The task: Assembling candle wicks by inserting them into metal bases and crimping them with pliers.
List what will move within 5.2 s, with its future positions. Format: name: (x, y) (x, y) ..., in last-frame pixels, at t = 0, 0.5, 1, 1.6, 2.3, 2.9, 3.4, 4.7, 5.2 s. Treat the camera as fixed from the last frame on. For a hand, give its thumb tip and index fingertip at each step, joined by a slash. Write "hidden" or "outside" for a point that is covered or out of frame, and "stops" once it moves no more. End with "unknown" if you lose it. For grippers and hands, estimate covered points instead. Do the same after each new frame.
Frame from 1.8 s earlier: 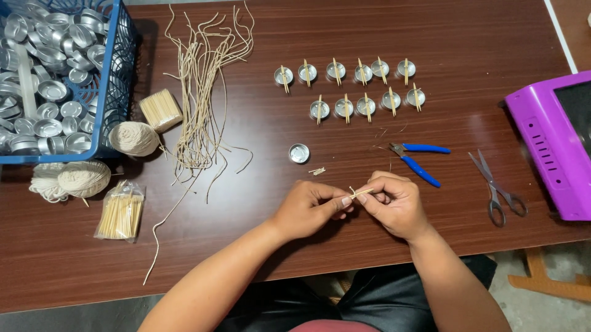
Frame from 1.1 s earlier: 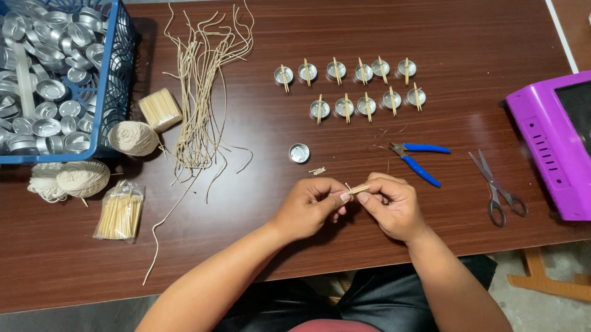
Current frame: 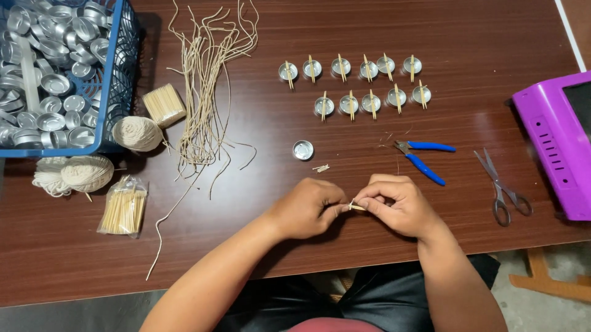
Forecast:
pair of toothpicks with wick: (352, 207) (360, 196) (349, 185) (361, 209) (349, 187) (345, 177) (347, 174) (351, 184) (355, 189)
blue-handled pliers: (419, 154) (419, 154) (419, 154) (419, 154) (419, 154) (419, 154) (414, 156) (365, 224) (364, 222)
thin copper wire: (395, 157) (398, 153) (412, 156) (388, 155) (409, 161) (389, 144) (383, 146) (423, 159) (420, 161)
left hand: (346, 207)/(341, 211) (353, 197)/(354, 205) (342, 192)/(336, 199) (353, 208)/(351, 216) (337, 196)/(334, 200) (338, 181)/(342, 185) (342, 182)/(347, 186) (350, 193)/(352, 196) (351, 197)/(355, 198)
right hand: (359, 200)/(355, 204) (360, 197)/(357, 200) (357, 191)/(350, 192) (361, 200)/(360, 211) (359, 189)/(355, 193) (395, 194)/(390, 174) (421, 178)/(432, 147) (377, 233)/(348, 215) (376, 229)/(348, 212)

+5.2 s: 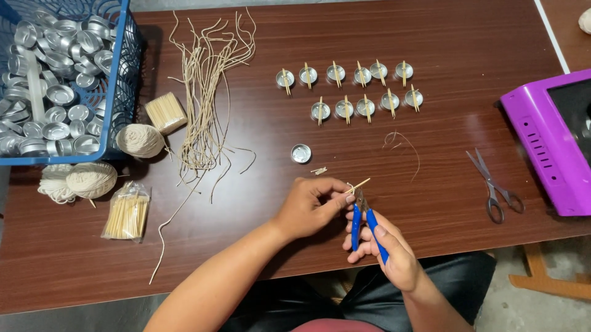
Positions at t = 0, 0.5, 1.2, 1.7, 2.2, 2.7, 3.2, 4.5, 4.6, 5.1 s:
pair of toothpicks with wick: (355, 187) (356, 188) (342, 172) (346, 171) (344, 169) (359, 194) (332, 165) (316, 164) (312, 161) (304, 151)
blue-handled pliers: (364, 219) (367, 220) (388, 247) (446, 167) (434, 164) (441, 170) stops
thin copper wire: (414, 152) (404, 157) (390, 138) stops
left hand: (351, 196)/(354, 196) (353, 197)/(355, 198) (340, 180)/(346, 183) (342, 182)/(346, 179) (341, 181)/(345, 181) (356, 201)/(360, 198) (329, 170)/(334, 166) (313, 161)/(313, 163) (309, 155)/(310, 155) (297, 160)/(293, 143)
right hand: (376, 226)/(349, 211) (374, 223)/(351, 220) (408, 242)/(368, 257) (434, 183)/(460, 159) (424, 178)/(450, 155) (366, 196)/(363, 184) (341, 161)/(341, 160) (328, 148)/(325, 157) (328, 149)/(323, 158) (317, 144)/(312, 146)

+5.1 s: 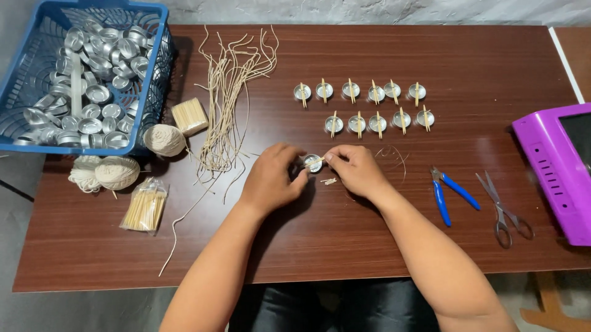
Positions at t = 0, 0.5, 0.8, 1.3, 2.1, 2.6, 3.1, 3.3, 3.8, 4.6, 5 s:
pair of toothpicks with wick: (315, 162) (314, 163) (315, 164) (316, 161) (314, 163) (317, 160) (306, 146) (302, 131) (307, 122) stops
small metal tealight cup: (313, 163) (314, 163) (314, 163) (314, 162) (313, 163) (313, 160) (304, 146) (300, 133) (306, 124) (310, 127) (310, 127)
left hand: (307, 170)/(305, 153) (300, 171)/(302, 166) (301, 170)/(302, 166) (315, 175)/(311, 154) (316, 178)/(311, 152) (316, 174)/(310, 151) (309, 158)/(297, 142) (307, 143)/(292, 130) (313, 140)/(293, 120) (318, 139)/(296, 131) (323, 188)/(319, 170)
right hand: (328, 156)/(323, 158) (328, 160)/(325, 160) (329, 159)/(326, 158) (328, 163)/(326, 165) (329, 164)/(327, 167) (337, 165)/(333, 158) (359, 151)/(352, 145) (362, 149)/(355, 145) (361, 151)/(355, 148) (365, 148)/(360, 146) (389, 147)/(385, 136)

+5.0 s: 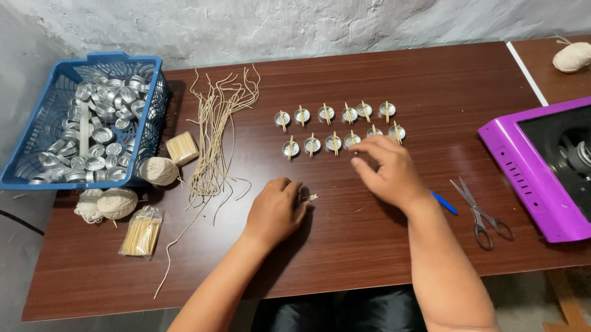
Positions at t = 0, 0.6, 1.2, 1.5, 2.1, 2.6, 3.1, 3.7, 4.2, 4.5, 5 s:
clear plastic bag of toothpicks: (141, 233) (141, 233) (141, 233) (141, 233) (141, 233) (141, 233) (141, 233) (141, 233) (143, 232) (149, 229) (146, 222)
thin copper wire: hidden (377, 181) (445, 153) stops
left hand: (304, 204)/(300, 188) (308, 199)/(307, 200) (305, 201)/(304, 202) (300, 205)/(302, 205) (288, 197)/(288, 191) (293, 196)/(290, 182) (146, 177)/(146, 167) (287, 214)/(285, 204) (143, 235)/(105, 224) (157, 240)/(132, 230) (150, 236)/(134, 220)
right hand: (356, 162)/(351, 152) (371, 203)/(369, 194) (457, 164)/(453, 152) (491, 191)/(478, 151) (317, 203)/(313, 191) (306, 201)/(313, 198) (307, 196)/(307, 193) (315, 184)/(313, 184) (309, 192)/(310, 190) (312, 191)/(313, 189) (315, 185)/(315, 186)

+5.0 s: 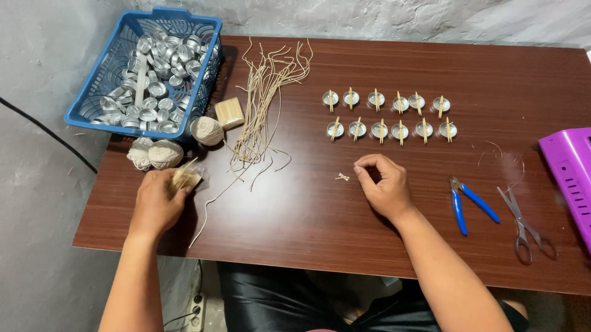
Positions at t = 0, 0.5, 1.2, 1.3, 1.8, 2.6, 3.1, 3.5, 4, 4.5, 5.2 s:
clear plastic bag of toothpicks: (187, 178) (298, 181) (334, 191) (335, 190) (319, 177) (198, 182) stops
pair of plain toothpicks: hidden hidden hidden hidden (361, 163) (358, 162) (351, 163) (358, 163) (349, 160) (339, 150) (361, 170)
left hand: (190, 192)/(177, 174) (302, 196)/(307, 177) (338, 205)/(345, 187) (338, 206)/(345, 187) (319, 192)/(324, 173) (205, 190)/(190, 172) (342, 178)/(341, 165) (357, 158)/(359, 168) (355, 166)/(358, 161) (344, 156)/(349, 155) (361, 175)/(364, 174)
right hand: (357, 167)/(358, 168) (364, 164)/(360, 151) (352, 182)/(350, 176) (352, 180)/(351, 175) (372, 161)/(369, 162) (368, 162)/(367, 163) (360, 165)/(355, 168) (355, 169)/(353, 172) (355, 174)/(352, 178) (384, 173)/(366, 153) (378, 161)/(374, 156)

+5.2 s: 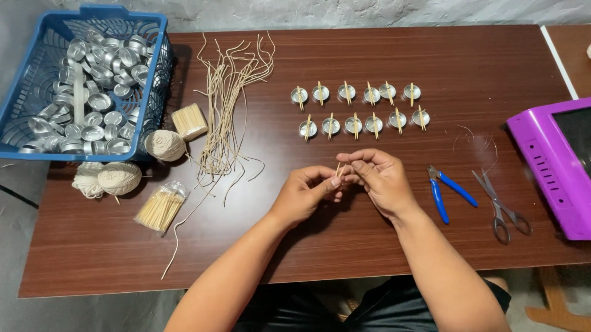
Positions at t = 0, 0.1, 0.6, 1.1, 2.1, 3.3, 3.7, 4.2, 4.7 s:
left hand: (340, 178)/(343, 176) (342, 181)/(345, 178) (340, 179)/(342, 177) (339, 177)/(342, 180) (340, 180)/(341, 186) (341, 185)/(340, 190) (344, 186)/(345, 191) (340, 185)/(345, 193) (339, 180)/(342, 188)
right hand: (355, 161)/(351, 156) (352, 163)/(348, 158) (348, 168)/(352, 150) (343, 172)/(346, 154) (338, 179)/(339, 164) (337, 180)/(337, 175) (340, 179)/(339, 175) (339, 180)/(337, 174) (351, 173)/(343, 159)

